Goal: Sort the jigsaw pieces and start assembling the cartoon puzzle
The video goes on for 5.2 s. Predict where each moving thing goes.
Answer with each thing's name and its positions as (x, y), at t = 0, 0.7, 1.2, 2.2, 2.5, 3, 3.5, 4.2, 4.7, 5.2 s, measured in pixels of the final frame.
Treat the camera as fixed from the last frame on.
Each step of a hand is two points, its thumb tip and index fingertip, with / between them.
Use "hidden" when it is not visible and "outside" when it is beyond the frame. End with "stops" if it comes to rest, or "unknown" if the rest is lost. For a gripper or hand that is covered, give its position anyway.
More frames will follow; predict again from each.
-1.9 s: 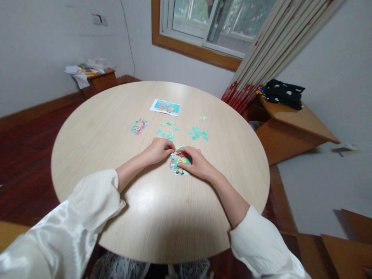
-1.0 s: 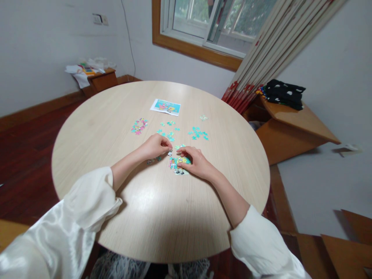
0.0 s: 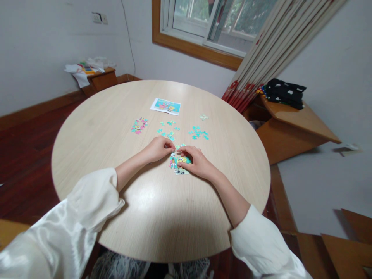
white patterned jigsaw piece: (173, 154) (173, 155) (163, 148) (153, 150) hidden hidden hidden hidden hidden hidden
teal patterned jigsaw piece: (159, 158) (159, 158) (159, 158) (159, 158) (160, 159) (160, 160) (161, 159) (161, 160) (160, 159) (169, 162)
left hand: (172, 150)/(175, 153) (171, 150)/(174, 154) (163, 144)/(164, 147) (157, 148)/(156, 149) (158, 160)/(158, 154) (154, 158)/(157, 158) (159, 159)/(162, 156) (159, 157)/(162, 159) (159, 163)/(163, 160) (169, 158)/(169, 160)

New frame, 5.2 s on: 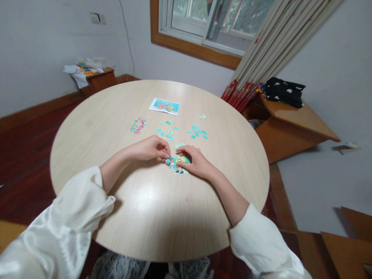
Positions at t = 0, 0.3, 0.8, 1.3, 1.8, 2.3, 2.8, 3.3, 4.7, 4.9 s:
teal patterned jigsaw piece: (168, 162) (172, 168) (171, 168) (170, 151) (171, 153) (172, 154) (172, 154) (169, 150) (158, 156) (158, 157)
left hand: (168, 158)/(167, 160) (171, 164)/(172, 168) (170, 163)/(171, 167) (168, 147)/(171, 150) (170, 148)/(172, 152) (169, 150)/(173, 153) (169, 151)/(173, 153) (169, 146)/(170, 149) (158, 152)/(160, 155) (158, 146)/(158, 149)

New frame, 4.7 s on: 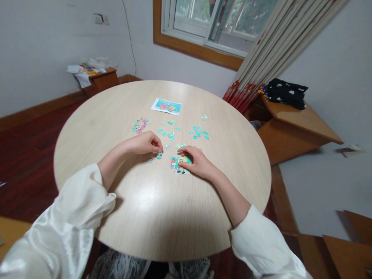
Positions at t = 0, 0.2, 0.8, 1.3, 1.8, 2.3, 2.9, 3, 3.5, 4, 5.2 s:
pale blue and white jigsaw piece: (167, 146) (167, 146) (167, 146) (167, 147) (166, 146) (167, 146) (168, 148) (168, 148) (167, 147) (172, 153) (172, 155)
left hand: (159, 152)/(161, 154) (159, 146)/(159, 149) (160, 142)/(159, 140) (165, 148)/(169, 147) (167, 149)/(167, 146) (166, 147)/(170, 149) (164, 148)/(167, 148) (165, 148)/(167, 148) (166, 149)/(166, 148) (172, 150)/(172, 153) (169, 152)/(170, 156)

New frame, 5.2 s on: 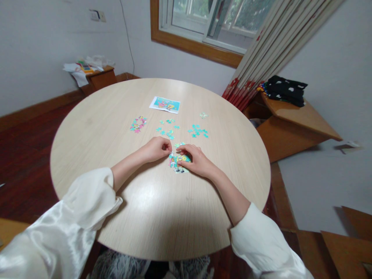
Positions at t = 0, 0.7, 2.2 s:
left hand: (169, 151)/(170, 155) (169, 151)/(170, 154) (158, 147)/(155, 149)

